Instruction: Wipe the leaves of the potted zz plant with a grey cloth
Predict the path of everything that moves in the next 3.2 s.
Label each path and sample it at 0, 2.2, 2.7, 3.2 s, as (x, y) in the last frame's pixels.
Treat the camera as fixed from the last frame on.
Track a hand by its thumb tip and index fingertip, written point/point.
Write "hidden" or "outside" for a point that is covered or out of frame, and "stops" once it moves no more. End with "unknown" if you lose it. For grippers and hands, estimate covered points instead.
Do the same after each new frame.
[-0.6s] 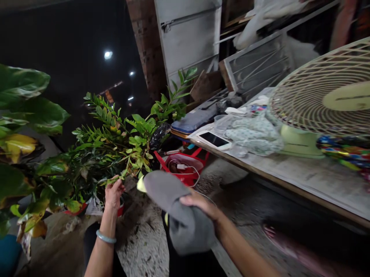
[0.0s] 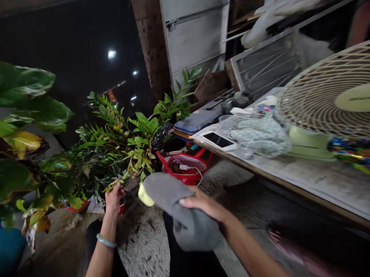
grey cloth with yellow edge: (178, 209) (100, 212) (99, 217) hidden
left hand: (121, 183)/(118, 181) (99, 207)/(98, 208) (100, 207)/(98, 208) (101, 204)/(100, 207)
right hand: (175, 197)/(173, 193) (95, 216)/(98, 211) (96, 217)/(99, 214) unknown

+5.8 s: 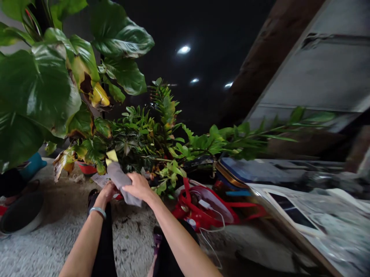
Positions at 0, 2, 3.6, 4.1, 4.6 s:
grey cloth with yellow edge: (121, 181) (132, 168) (151, 174) (137, 196) (123, 218)
right hand: (124, 188)/(123, 183) (134, 178)/(132, 172) (152, 176)/(149, 172) unknown

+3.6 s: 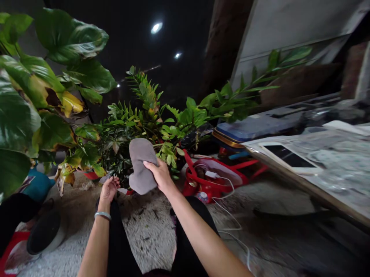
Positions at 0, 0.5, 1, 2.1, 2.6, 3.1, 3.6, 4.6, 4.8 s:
grey cloth with yellow edge: (142, 165) (135, 189) (128, 213) (158, 197) (171, 191) (170, 189) (149, 191) (111, 176) (129, 212)
left hand: (115, 177)/(114, 179) (108, 182)/(106, 181) (129, 207)/(124, 205) (161, 198)/(162, 193) (177, 190)/(172, 181) (172, 187)/(170, 179) (156, 190)/(154, 181) (113, 171)/(106, 169) (130, 198)/(124, 194)

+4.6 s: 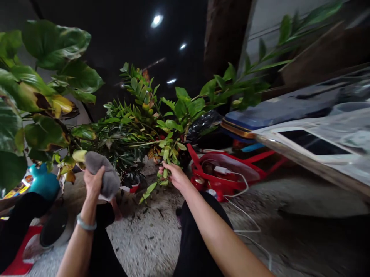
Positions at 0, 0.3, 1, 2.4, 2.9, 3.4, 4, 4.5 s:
grey cloth with yellow edge: (103, 174) (121, 208) (100, 183) (122, 192) (127, 195) (125, 201) (119, 207) (120, 192)
left hand: (105, 168)/(99, 167) (122, 195)/(117, 191) (103, 177)/(96, 174) (125, 192)/(127, 179) (130, 195)/(135, 184) (127, 201)/(131, 191) (120, 197)/(119, 191) (122, 185)/(120, 181)
right hand: (161, 165)/(161, 163) (159, 165)/(160, 163) (148, 164)/(150, 164) (148, 164)/(150, 164) (149, 166)/(151, 165) (149, 167)/(150, 166) (148, 165)/(149, 165) (149, 168)/(150, 168)

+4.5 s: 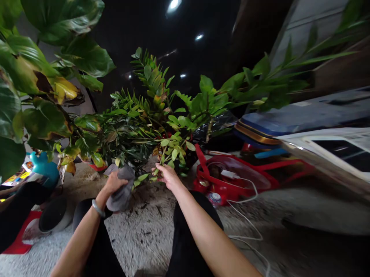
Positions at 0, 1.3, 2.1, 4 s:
grey cloth with yellow edge: (121, 189) (127, 176) (130, 179) hidden
left hand: (124, 182)/(123, 177) (130, 177)/(130, 165) (134, 177)/(138, 166) unknown

